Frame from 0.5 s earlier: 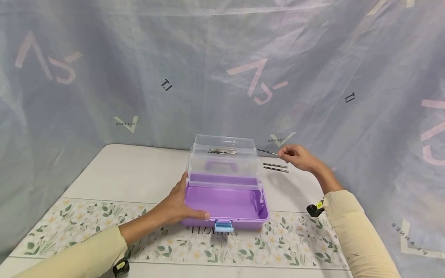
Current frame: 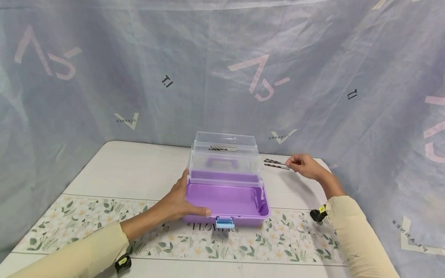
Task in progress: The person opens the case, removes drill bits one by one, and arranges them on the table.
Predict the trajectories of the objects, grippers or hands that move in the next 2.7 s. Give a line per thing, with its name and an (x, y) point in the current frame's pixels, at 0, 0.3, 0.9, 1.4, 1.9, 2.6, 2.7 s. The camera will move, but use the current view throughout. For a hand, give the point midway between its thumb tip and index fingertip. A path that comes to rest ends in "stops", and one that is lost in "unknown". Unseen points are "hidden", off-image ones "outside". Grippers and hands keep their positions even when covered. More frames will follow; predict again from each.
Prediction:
dark twist drill bit: (276, 162) (277, 171) stops
right hand: (288, 166) (289, 174) (289, 174) (288, 174) (288, 174) (287, 167) (285, 163)

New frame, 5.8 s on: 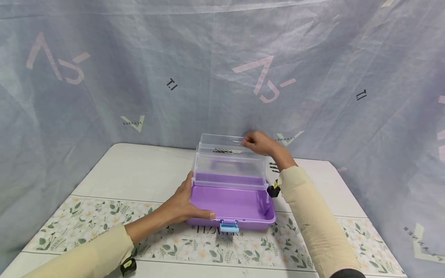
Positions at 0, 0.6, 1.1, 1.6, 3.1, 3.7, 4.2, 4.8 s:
thin gray drill bit: (234, 143) (235, 140) (241, 141) (250, 143) (282, 168) (284, 175) stops
right hand: (244, 145) (246, 144) (253, 145) (266, 148) (293, 171) (295, 180) stops

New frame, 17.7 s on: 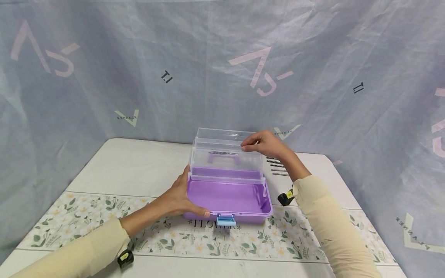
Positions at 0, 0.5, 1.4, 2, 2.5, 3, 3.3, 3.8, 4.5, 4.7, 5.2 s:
thin silver drill bit: hidden (228, 153) (227, 146) (246, 147) (268, 159) (280, 166) (284, 174) (285, 179) stops
right hand: (243, 148) (238, 151) (241, 148) (262, 150) (284, 160) (296, 171) (299, 178) (298, 180) stops

